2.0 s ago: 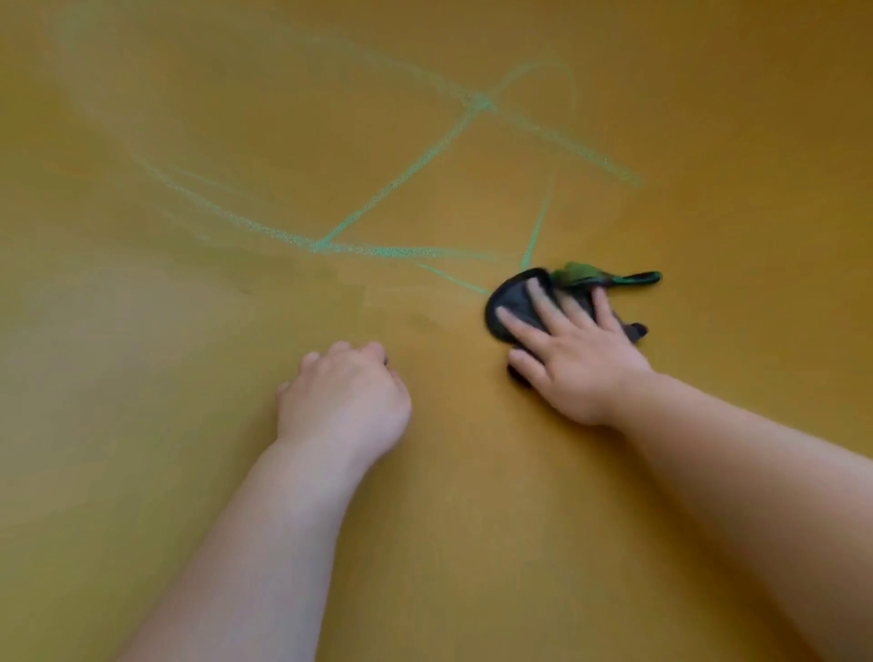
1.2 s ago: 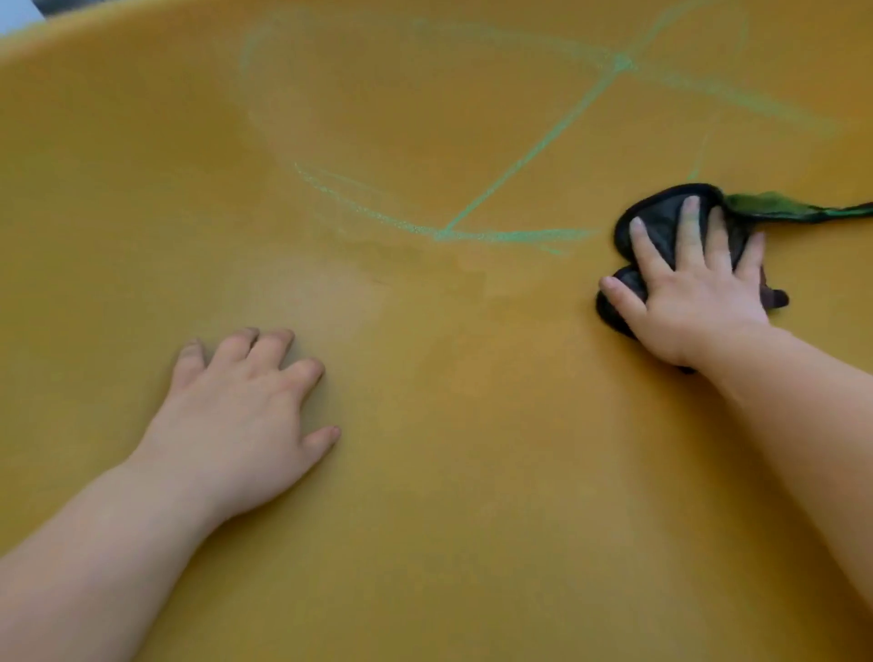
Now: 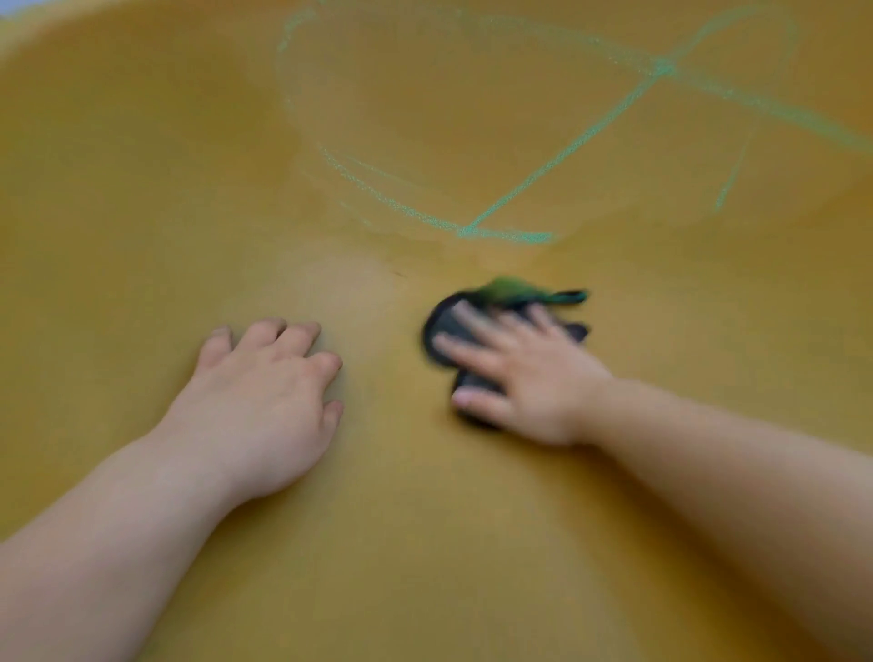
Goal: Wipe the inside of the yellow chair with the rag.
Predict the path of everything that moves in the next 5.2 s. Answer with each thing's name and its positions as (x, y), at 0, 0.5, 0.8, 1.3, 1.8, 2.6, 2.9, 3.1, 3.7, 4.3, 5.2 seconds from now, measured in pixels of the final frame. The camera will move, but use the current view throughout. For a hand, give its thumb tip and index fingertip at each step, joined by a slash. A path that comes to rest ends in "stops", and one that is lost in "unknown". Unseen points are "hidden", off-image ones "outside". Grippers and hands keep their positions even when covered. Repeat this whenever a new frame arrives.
dark grey and green rag: (498, 347) (421, 393) (697, 248) (638, 357) (746, 163) (626, 264) (629, 270) (639, 264) (635, 230) (619, 236) outside
left hand: (349, 390)/(339, 355) (339, 378)/(338, 360) (366, 413)/(344, 363) (554, 353)/(522, 323) (564, 369)/(525, 320) (554, 370)/(522, 325) (555, 370)/(521, 324) (554, 372)/(522, 324) stops
right hand: (456, 390)/(438, 328) (367, 473)/(355, 391) (609, 278)/(636, 223) (589, 419)/(566, 344) (637, 231)/(674, 148) (598, 310)/(569, 261) (601, 287)/(599, 242) (578, 285)/(618, 200) (586, 279)/(577, 209) (553, 294)/(545, 227) (642, 17)/outside

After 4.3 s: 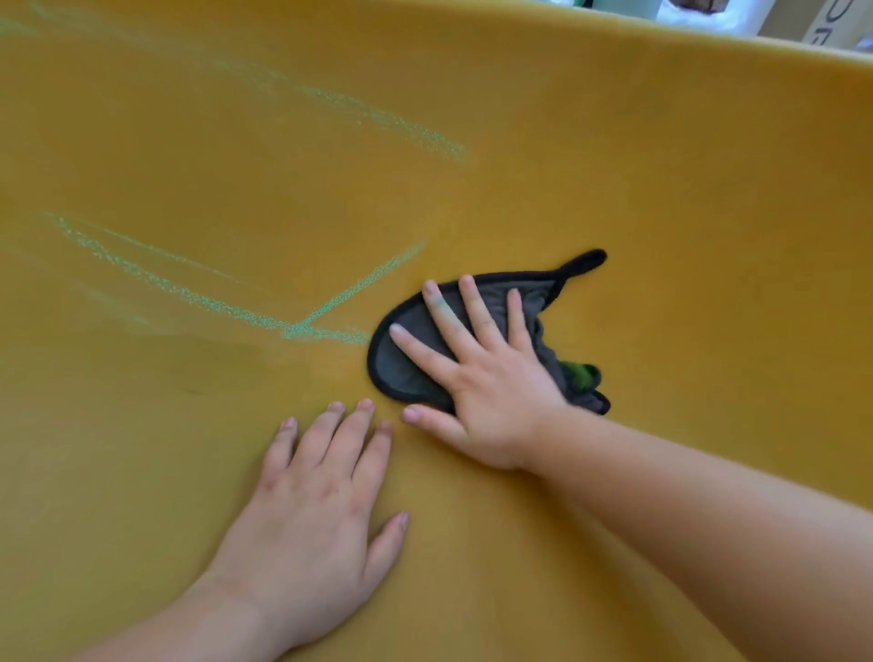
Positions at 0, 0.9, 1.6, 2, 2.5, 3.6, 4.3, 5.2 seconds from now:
dark grey and green rag: (475, 344) (580, 123) (594, 248) (731, 273) (513, 458) (214, 431) (338, 407) outside
left hand: (397, 520)/(369, 443) (397, 521)/(369, 440) (397, 520)/(369, 444) (397, 518)/(367, 445) (380, 525)/(349, 458) outside outside outside
right hand: (403, 410)/(396, 326) (489, 124)/(541, 19) (508, 268)/(546, 192) (635, 296)/(652, 222) (425, 471)/(460, 383) (55, 373)/(212, 303) (240, 353)/(350, 310) outside

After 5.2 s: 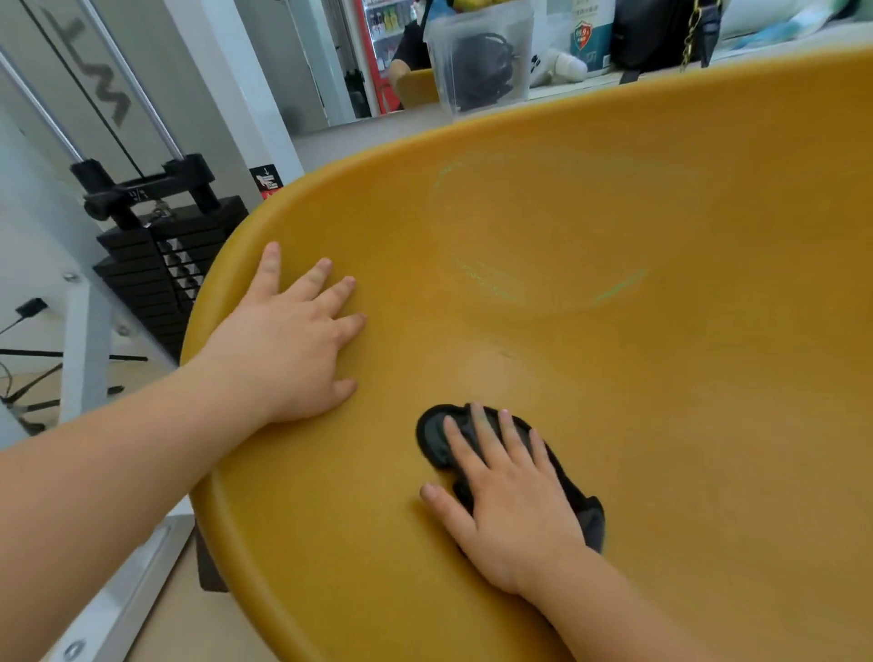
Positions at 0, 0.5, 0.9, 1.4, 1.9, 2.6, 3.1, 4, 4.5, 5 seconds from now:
dark grey and green rag: (507, 478) (600, 466) (426, 549) (528, 461) (624, 264) (625, 295) (596, 349) (594, 224) (589, 240) (572, 324)
left hand: (368, 374)/(373, 301) (339, 341)/(317, 242) (301, 425)/(262, 302) (348, 252)/(315, 211) (357, 295)/(356, 151) (344, 272)/(364, 149) (357, 273)/(360, 147) (354, 255)/(360, 150) (351, 242)/(360, 146) (363, 261)/(359, 153)
right hand: (425, 484)/(445, 412) (516, 433)/(558, 383) (323, 557)/(351, 449) (470, 406)/(516, 356) (581, 211)/(653, 182) (581, 254)/(623, 213) (537, 379)/(535, 327) (527, 187)/(593, 143) (520, 244)/(574, 182) (510, 361)/(506, 305)

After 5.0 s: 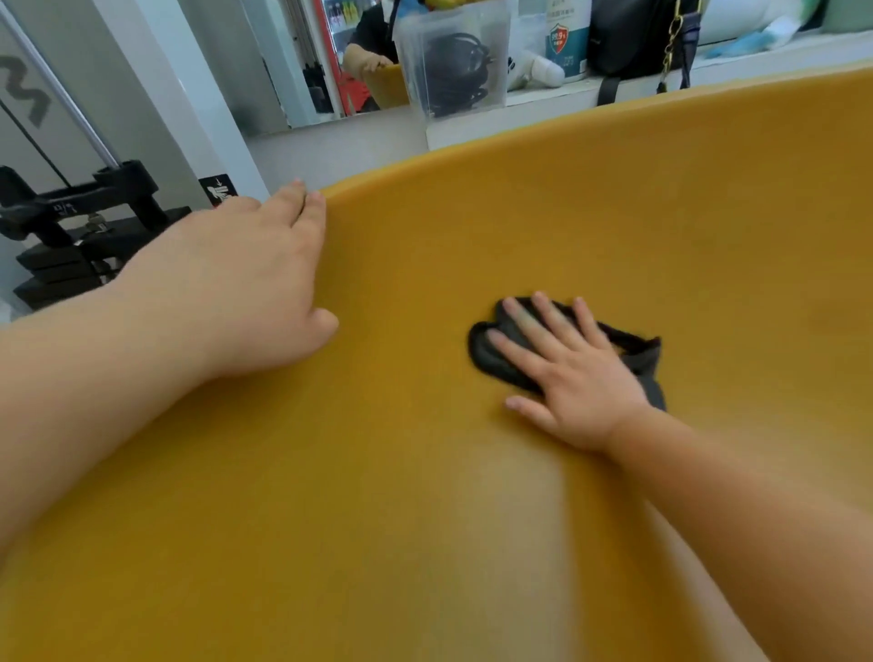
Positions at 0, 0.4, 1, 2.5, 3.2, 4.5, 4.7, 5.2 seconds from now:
dark grey and green rag: (566, 355) (603, 425) (563, 504) outside outside hidden outside hidden
left hand: (337, 304)/(328, 176) (323, 296)/(321, 182) (175, 609)/(186, 418) (446, 541)/(425, 445) (609, 655)/(599, 533) outside outside outside/(819, 560)
right hand: (502, 397)/(494, 333) (507, 404)/(555, 350) (458, 499)/(475, 426) outside outside outside outside outside

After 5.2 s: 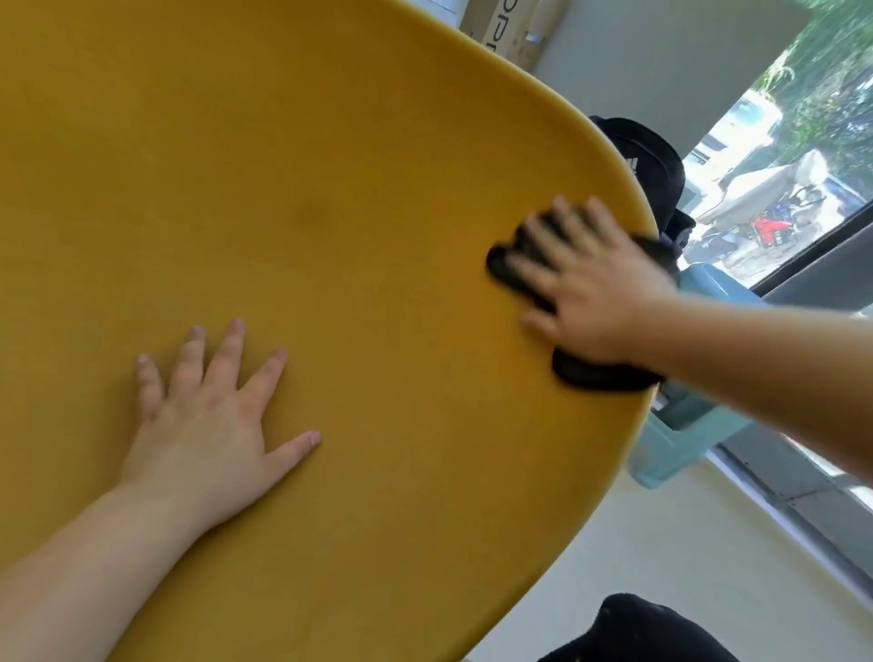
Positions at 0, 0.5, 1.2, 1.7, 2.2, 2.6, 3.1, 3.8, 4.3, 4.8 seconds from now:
dark grey and green rag: (587, 293) (342, 314) (284, 191) (352, 84) (346, 240) (235, 165) (367, 216) outside outside hidden
yellow plastic chair: (239, 307) (239, 307) (239, 307) (239, 307) (239, 307) (239, 307) (239, 307) (239, 307) (239, 307) (343, 359)
left hand: (320, 430)/(274, 362) (271, 385)/(210, 313) (253, 389)/(186, 334) (253, 387)/(185, 332) (243, 384)/(186, 330) (149, 339)/(95, 298) (85, 342)/(29, 291) unknown
right hand: (516, 306)/(509, 241) (268, 336)/(277, 272) (198, 218)/(218, 142) (264, 84)/(305, 6) (307, 286)/(289, 228) (146, 164)/(182, 94) (296, 219)/(324, 166) outside outside unknown

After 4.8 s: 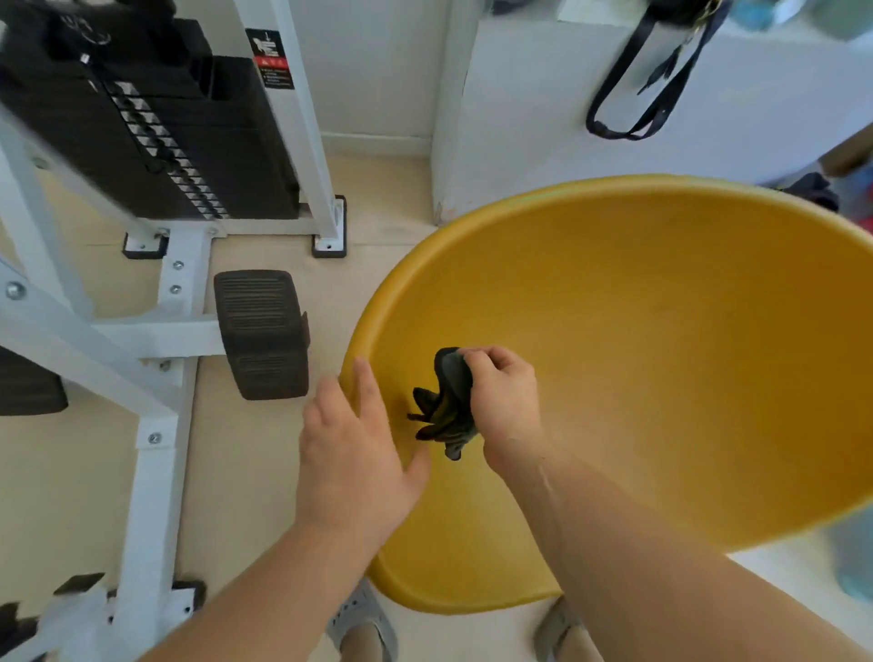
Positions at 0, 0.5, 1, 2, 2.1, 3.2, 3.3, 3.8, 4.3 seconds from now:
dark grey and green rag: (450, 403) (451, 394) (469, 426) (459, 415) (462, 405) (544, 290) (526, 335) (439, 501) (504, 362)
yellow plastic chair: (634, 382) (634, 395) (641, 427) (643, 420) (646, 413) (640, 393) (633, 382) (639, 389) (635, 399)
left hand: (435, 437)/(355, 351) (372, 636)/(385, 549) (426, 440)/(420, 380) (424, 412)/(424, 388) (432, 406)/(433, 390) (413, 406)/(419, 389) (395, 421)/(420, 415) (359, 493)/(393, 483) (441, 360)/(443, 352)
right hand: (472, 356)/(456, 361) (447, 313)/(472, 331) (447, 383)/(479, 379) (442, 442)/(433, 395) (446, 422)/(445, 376) (517, 293)/(522, 287) (476, 358)/(481, 331) (416, 519)/(420, 469) (466, 400)/(449, 359)

